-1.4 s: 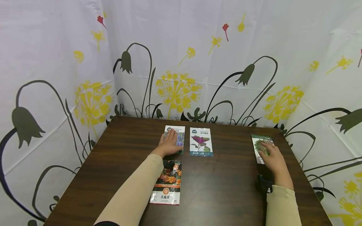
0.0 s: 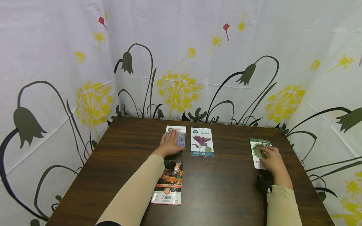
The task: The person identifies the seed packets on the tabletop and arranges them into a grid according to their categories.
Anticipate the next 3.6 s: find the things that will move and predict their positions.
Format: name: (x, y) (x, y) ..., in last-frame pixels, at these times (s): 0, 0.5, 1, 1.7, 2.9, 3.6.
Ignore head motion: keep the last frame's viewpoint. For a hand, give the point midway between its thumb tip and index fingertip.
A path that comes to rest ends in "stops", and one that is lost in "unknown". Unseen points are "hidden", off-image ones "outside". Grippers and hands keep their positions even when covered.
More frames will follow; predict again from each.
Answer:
green and white seed packet with leafy plant picture: (263, 154) (260, 157) (256, 159) (250, 166) (234, 177) (217, 185)
right hand: (252, 152) (248, 154) (244, 157) (236, 163) (221, 174) (206, 183)

